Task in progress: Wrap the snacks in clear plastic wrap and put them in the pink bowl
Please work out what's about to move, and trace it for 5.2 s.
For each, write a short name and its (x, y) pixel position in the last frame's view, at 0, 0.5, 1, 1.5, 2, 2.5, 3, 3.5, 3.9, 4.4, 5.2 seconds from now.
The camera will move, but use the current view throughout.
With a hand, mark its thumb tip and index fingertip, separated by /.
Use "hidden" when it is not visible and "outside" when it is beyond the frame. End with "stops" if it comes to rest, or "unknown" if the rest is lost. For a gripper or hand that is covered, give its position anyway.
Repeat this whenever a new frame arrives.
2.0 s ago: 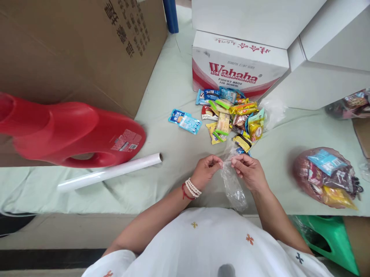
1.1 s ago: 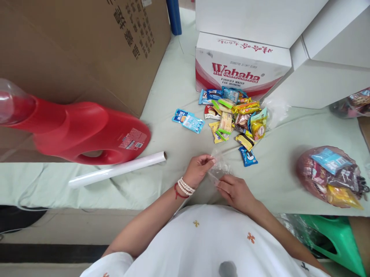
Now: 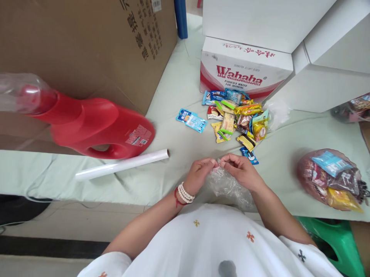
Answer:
clear plastic wrap sheet: (228, 185) (229, 177) (231, 178) (226, 179) (225, 165) (220, 174) (224, 170) (218, 166) (218, 164) (224, 174) (218, 173)
left hand: (218, 163)/(218, 171) (215, 159)/(213, 166) (225, 166)/(222, 171) (215, 161)/(210, 166) (212, 164)/(205, 173) (192, 179)/(192, 166) (205, 187)/(207, 163) (186, 180)/(188, 172) (214, 176)/(214, 160) (199, 199)/(210, 168) (201, 184)/(207, 162)
right hand: (220, 163)/(220, 166) (227, 160)/(229, 164) (229, 158)/(230, 162) (234, 170)/(239, 169) (250, 165)/(237, 161) (242, 159)/(245, 161) (250, 145)/(249, 141) (194, 195)/(188, 178) (204, 198)/(196, 185) (229, 127)/(236, 128) (232, 132)/(222, 124)

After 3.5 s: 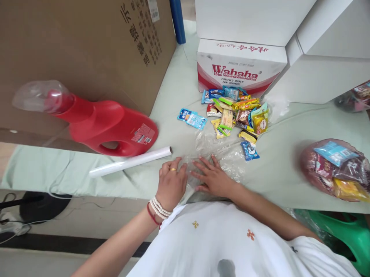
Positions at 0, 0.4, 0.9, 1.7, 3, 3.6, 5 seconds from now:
clear plastic wrap sheet: (219, 160) (219, 159) (226, 167) (216, 167) (213, 166) (210, 165) (211, 154)
green-edged wafer snack packs: (227, 121) (227, 121) (226, 119) (221, 125) (218, 156) (212, 159) (216, 161)
left hand: (187, 173)/(189, 166) (215, 170)/(214, 155) (202, 193)/(211, 163) (203, 178)/(208, 157) (194, 173)/(196, 149) (182, 175)/(193, 160) (202, 167)/(211, 163)
right hand: (196, 188)/(190, 172) (206, 191)/(198, 180) (227, 121)/(235, 123) (231, 127)/(221, 120) (228, 163)/(224, 154) (222, 174)/(217, 159) (213, 144)/(210, 146)

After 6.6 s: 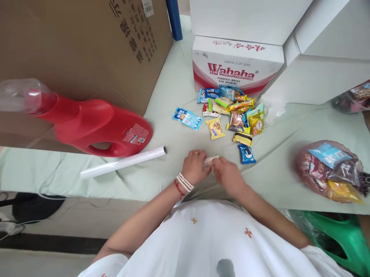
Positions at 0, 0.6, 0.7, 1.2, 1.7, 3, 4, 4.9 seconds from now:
clear plastic wrap sheet: (211, 160) (230, 175) (259, 174) (355, 171) (347, 174) stops
green-edged wafer snack packs: (211, 160) (230, 175) (259, 174) (355, 171) (347, 174) stops
clear plastic wrap sheet: hidden hidden hidden hidden hidden (218, 151) (209, 157) (211, 159)
crumpled plastic wrap piece: hidden hidden hidden hidden hidden (237, 153) (198, 181) (270, 127)
left hand: (208, 165)/(206, 159) (227, 187)/(228, 171) (223, 185)/(224, 173) (210, 175)/(208, 173) (207, 174)/(207, 174) (215, 156)/(216, 156) (180, 175)/(183, 175) (200, 159)/(199, 165)
right hand: (217, 166)/(214, 167) (235, 175)/(232, 169) (250, 177)/(248, 169) (365, 176)/(358, 170) unknown

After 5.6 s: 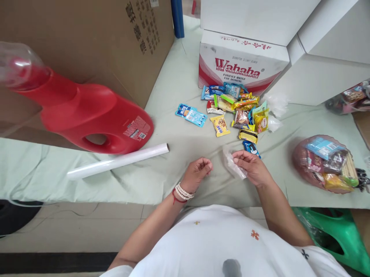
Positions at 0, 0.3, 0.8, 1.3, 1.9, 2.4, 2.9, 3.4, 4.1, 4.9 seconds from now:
clear plastic wrap sheet: (233, 164) (224, 167) (220, 164) (228, 166) (229, 162) (234, 158) (239, 156) (240, 157) (239, 158) (242, 166)
left hand: (215, 164)/(212, 168) (225, 164)/(221, 167) (218, 162)/(217, 166) (195, 160)/(194, 162) (220, 174)/(227, 176) (221, 170)/(219, 172) (247, 184)/(239, 180) (249, 181)/(240, 178) (242, 178)/(241, 181) (236, 173)/(229, 174)
right hand: (232, 161)/(232, 158) (228, 161)/(229, 159) (227, 166)/(228, 167) (259, 166)/(258, 169) (256, 172)/(254, 176) (252, 180)/(250, 183) (245, 184)/(243, 186) (246, 184)/(243, 186) (243, 186)/(240, 186) (245, 181)/(244, 188)

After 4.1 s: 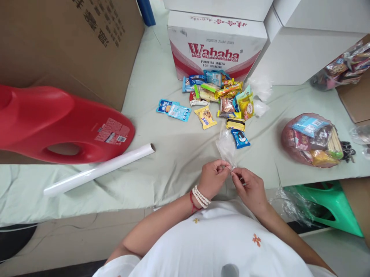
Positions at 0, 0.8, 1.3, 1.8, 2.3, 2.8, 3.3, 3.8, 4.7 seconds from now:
clear plastic wrap sheet: (227, 148) (229, 155) (225, 156) (203, 152) (198, 143) (195, 144) (205, 142) (209, 155) (203, 164)
left hand: (231, 167)/(230, 170) (223, 163)/(217, 165) (218, 161)/(213, 164) (189, 157)/(184, 162) (182, 157)/(178, 163) (193, 164)/(190, 168) (205, 167)/(202, 168) (199, 164)/(198, 171) (152, 143)/(149, 146)
right hand: (233, 175)/(231, 176) (234, 170)/(235, 177) (233, 172)/(229, 164) (218, 167)/(212, 167) (186, 172)/(183, 169) (190, 162)/(191, 164) (201, 159)/(205, 160) (220, 158)/(222, 160) (235, 140)/(238, 136)

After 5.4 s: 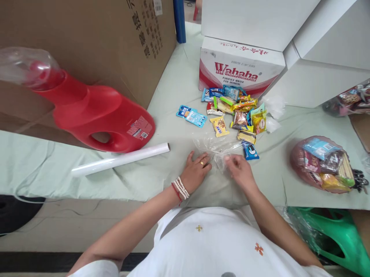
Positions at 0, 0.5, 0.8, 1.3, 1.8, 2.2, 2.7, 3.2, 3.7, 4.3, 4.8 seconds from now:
clear plastic wrap sheet: (219, 151) (214, 157) (211, 160) (208, 167) (219, 171) (218, 169) (218, 169) (218, 171) (218, 176) (211, 174) (208, 174)
green-edged wafer snack packs: (224, 104) (224, 104) (224, 104) (224, 104) (224, 104) (223, 104) (218, 105) (219, 108) (213, 149) (208, 161) (206, 173)
left hand: (206, 169)/(212, 172) (204, 161)/(204, 175) (198, 166)/(193, 169) (181, 157)/(184, 154) (206, 174)/(209, 158) (206, 174)/(208, 157) (205, 173)/(208, 157) (206, 174)/(207, 158) (206, 175)/(205, 153) (193, 176)/(193, 157) (185, 178)/(189, 159)
right hand: (229, 156)/(229, 159) (228, 155)/(229, 158) (240, 155)/(240, 158) (233, 157)/(236, 162) (253, 147)/(253, 151) (230, 102)/(227, 98) (219, 113)/(222, 97) (222, 115)/(218, 104) (216, 155)/(215, 143) (211, 170)/(211, 158) (213, 180)/(208, 166)

